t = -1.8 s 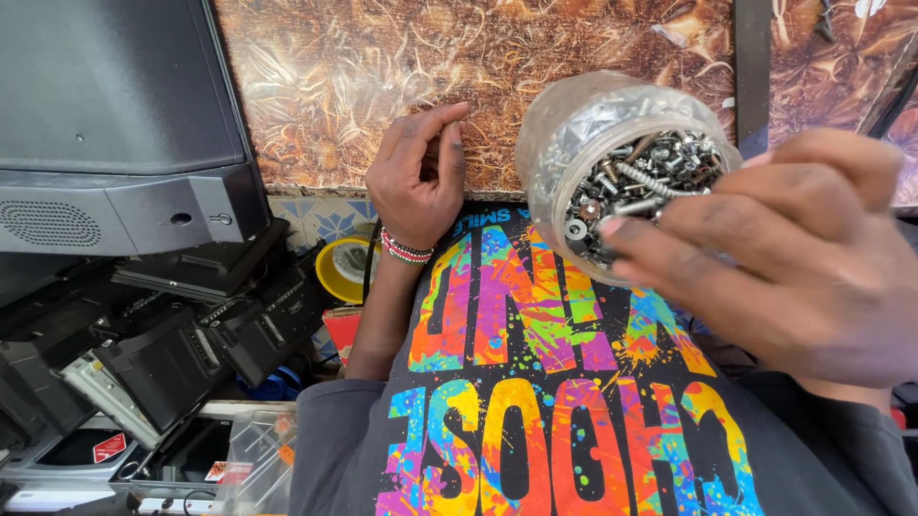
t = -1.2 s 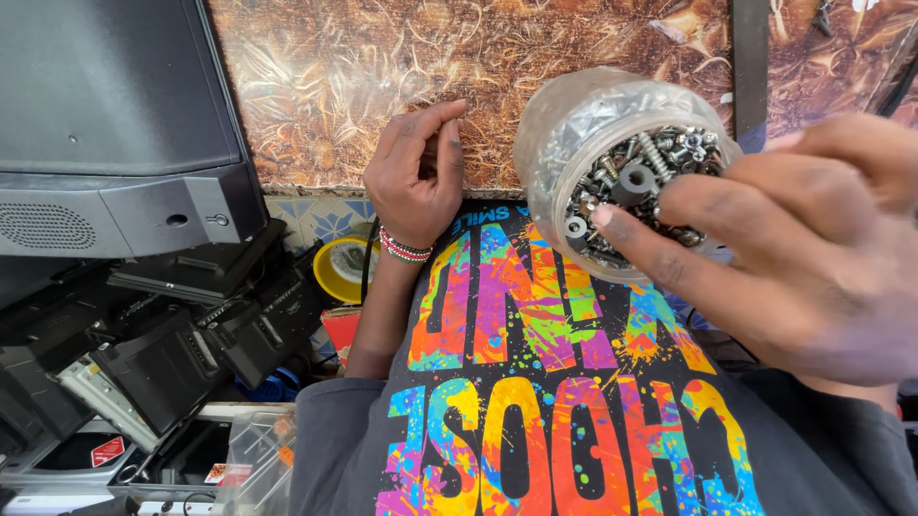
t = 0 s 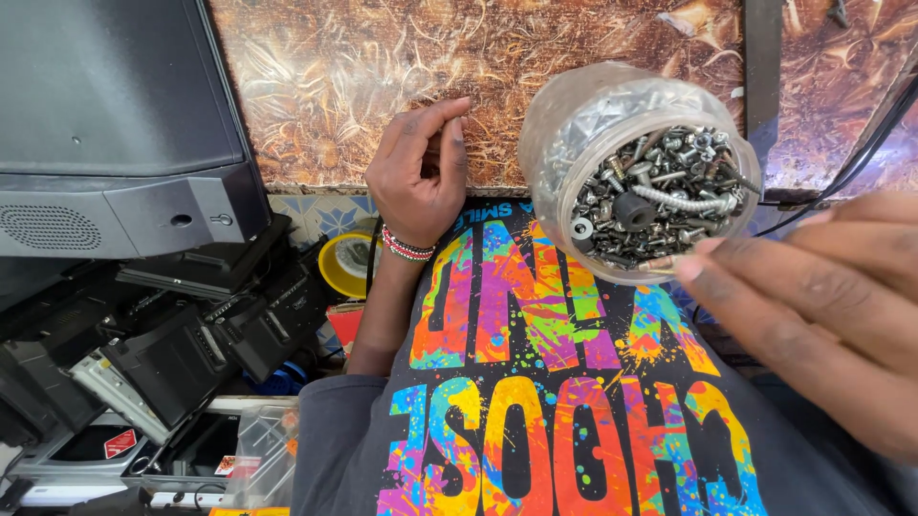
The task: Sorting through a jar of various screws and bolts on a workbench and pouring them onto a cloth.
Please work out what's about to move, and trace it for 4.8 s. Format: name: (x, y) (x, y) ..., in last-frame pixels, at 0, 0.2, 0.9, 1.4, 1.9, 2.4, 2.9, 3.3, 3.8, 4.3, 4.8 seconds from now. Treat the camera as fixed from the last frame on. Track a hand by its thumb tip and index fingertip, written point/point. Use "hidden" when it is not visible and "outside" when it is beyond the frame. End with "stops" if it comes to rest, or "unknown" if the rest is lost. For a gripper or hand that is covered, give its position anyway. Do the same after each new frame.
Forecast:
long brass screw: hidden hidden hidden (699, 259) (707, 251) (687, 235) (680, 222) (663, 252) (696, 239) (730, 227) (765, 214)
right hand: (744, 320)/(683, 266) (678, 338)/(632, 282) (736, 299)/(677, 255) (797, 296)/(723, 252) (800, 275)/(729, 244) (769, 265)/(712, 228) (738, 246)/(708, 217) (715, 251)/(701, 233) (721, 224)/(712, 216) (741, 232)/(728, 208) (806, 256)/(801, 229)

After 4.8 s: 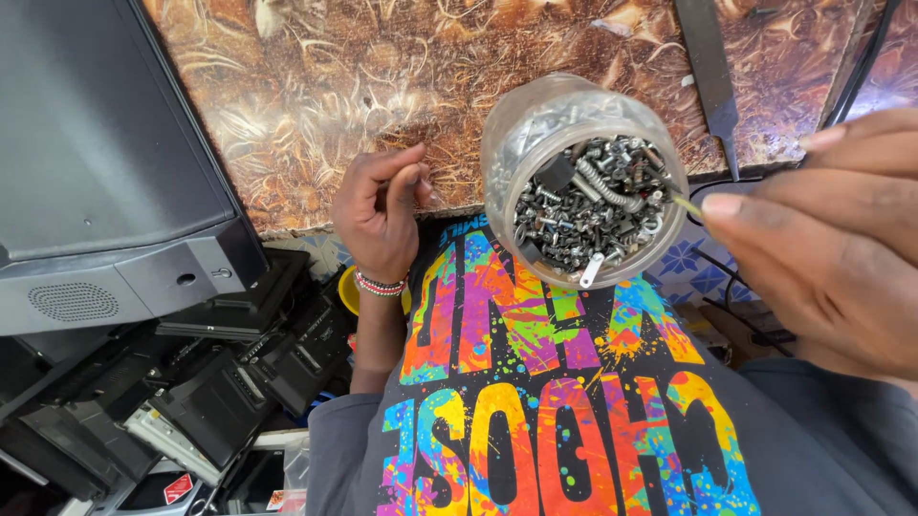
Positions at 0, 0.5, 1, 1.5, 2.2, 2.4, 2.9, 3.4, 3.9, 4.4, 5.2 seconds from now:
long brass screw: (688, 206) (652, 175) (654, 248) (709, 233) (655, 181) (629, 177) (673, 219) (644, 209) (673, 226) (663, 196) (677, 220)
left hand: (407, 163)/(416, 152) (422, 142)/(434, 159) (456, 181)/(502, 158) (648, 221)/(609, 178) (634, 268)/(598, 216) (637, 265)/(588, 217) (636, 272)/(590, 223) (628, 299)/(593, 235) (675, 289)/(614, 201) (647, 296)/(600, 220) (672, 277)/(603, 217)
right hand: (735, 241)/(720, 217) (640, 210)/(650, 194) (675, 262)/(675, 246) (744, 271)/(746, 245) (687, 225)/(673, 195) (657, 180)/(658, 187) (685, 243)/(704, 227) (662, 227)/(674, 206) (696, 248)/(711, 226) (682, 223)/(698, 203) (700, 238)/(716, 217)

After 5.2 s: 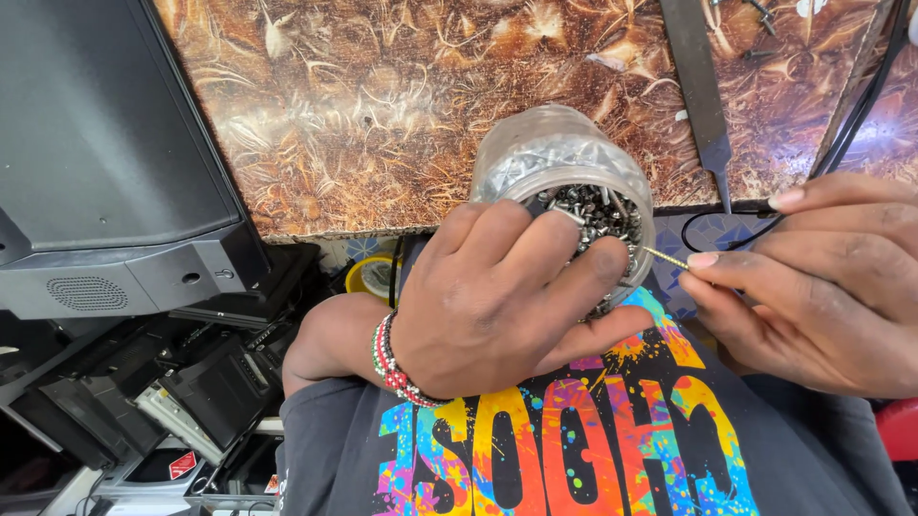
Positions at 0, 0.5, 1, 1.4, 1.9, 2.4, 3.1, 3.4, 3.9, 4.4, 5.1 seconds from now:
clear plastic jar of screws: (564, 201) (564, 201) (564, 201) (564, 201) (564, 201) (564, 201) (564, 201) (557, 212) (553, 214) (548, 219) (529, 226)
long brass screw: (667, 258) (662, 256) (638, 240) (554, 210) (583, 211) (593, 210) (574, 224) (561, 227) (537, 233) (562, 211) (604, 230)
left hand: (652, 319)/(591, 255) (610, 303)/(559, 265) (592, 327)/(522, 233) (572, 331)/(515, 234) (587, 335)/(532, 213) (536, 329)/(490, 256) (525, 326)/(456, 221) (546, 303)/(483, 192) (533, 332)/(480, 196) (539, 328)/(485, 211) (544, 334)/(514, 244)
right hand: (688, 277)/(705, 259) (684, 274)/(698, 257) (655, 266)/(679, 244) (578, 227)/(589, 216) (597, 227)/(612, 227) (668, 258)/(622, 220) (674, 286)/(602, 220) (502, 250)/(509, 246) (606, 264)/(558, 238) (581, 235)/(558, 217) (652, 302)/(589, 258)

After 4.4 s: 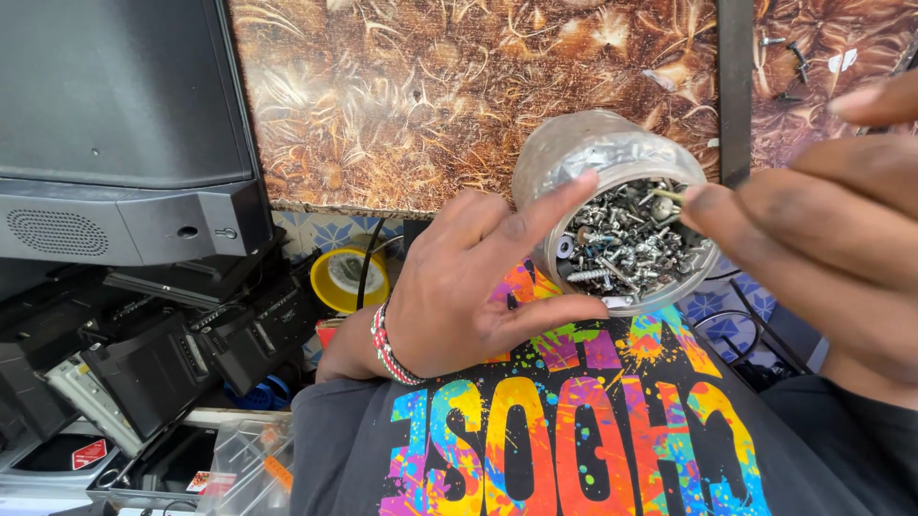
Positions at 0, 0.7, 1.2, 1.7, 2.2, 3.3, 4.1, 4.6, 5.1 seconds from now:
clear plastic jar of screws: (617, 211) (618, 209) (600, 208) (602, 210) (600, 214) stops
long brass screw: (670, 195) (708, 218) hidden hidden hidden (605, 249) hidden hidden (576, 223)
left hand: (601, 314)/(578, 188) (610, 319)/(608, 224) (605, 323)/(572, 169) stops
right hand: (690, 219)/(661, 202) (754, 289)/(682, 245) (590, 249)/(610, 232) (589, 236)/(604, 219) (620, 216)/(615, 203) (624, 273)/(634, 246) (594, 252)/(603, 231) (584, 219)/(593, 210) (612, 265)/(599, 227)

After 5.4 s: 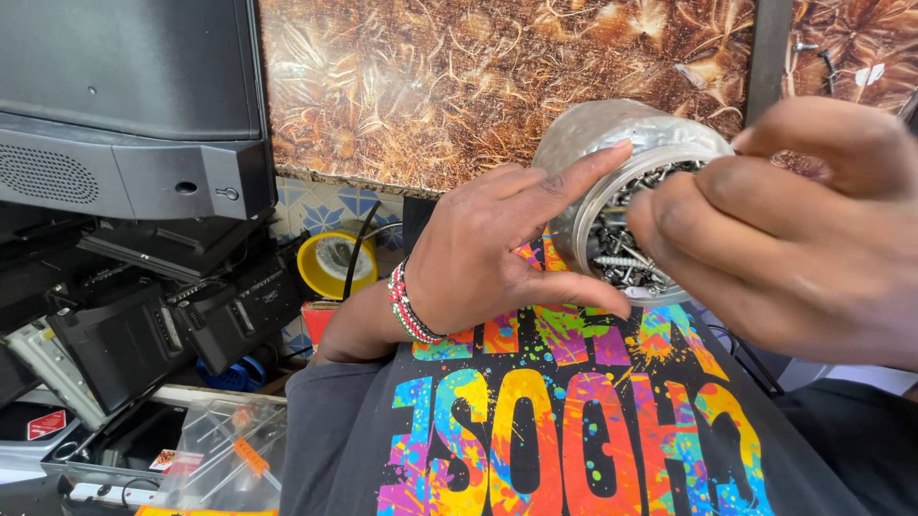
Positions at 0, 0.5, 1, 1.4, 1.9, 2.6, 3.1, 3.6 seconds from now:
clear plastic jar of screws: (638, 201) (637, 200) (647, 201) (644, 201) (646, 200) (657, 197) (665, 200) (664, 203)
long brass screw: (631, 219) (638, 248) (644, 276) (667, 188) (655, 282) (627, 276) (677, 275) (661, 230)
right hand: (649, 212)/(655, 195) (663, 188)/(675, 184) (685, 310)/(666, 273) (684, 237)/(686, 213) (705, 338)/(670, 298) (661, 296)/(648, 271) (745, 316)/(707, 271) (681, 259)/(694, 240)

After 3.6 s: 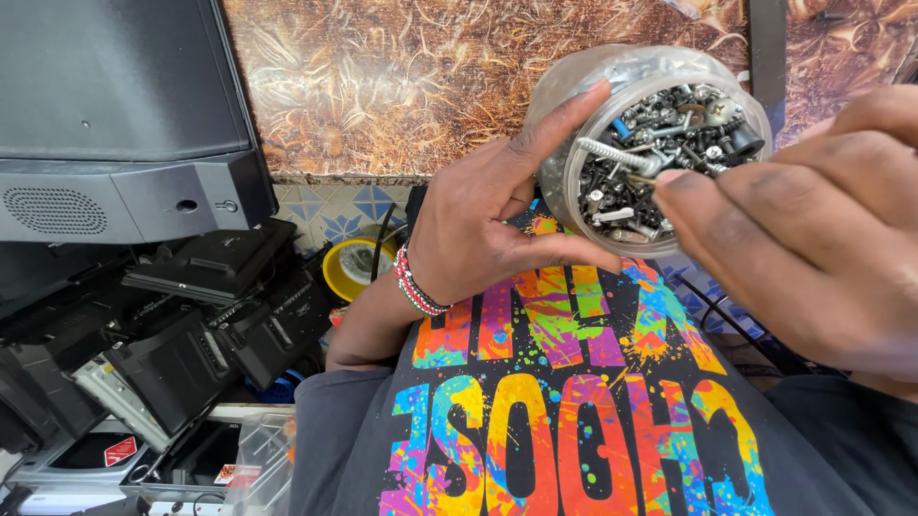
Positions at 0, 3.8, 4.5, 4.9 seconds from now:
clear plastic jar of screws: (648, 152) (645, 110) stops
left hand: (614, 275)/(592, 99) (327, 159)/(328, 145) (306, 130)/(320, 128) (329, 112)/(333, 112)

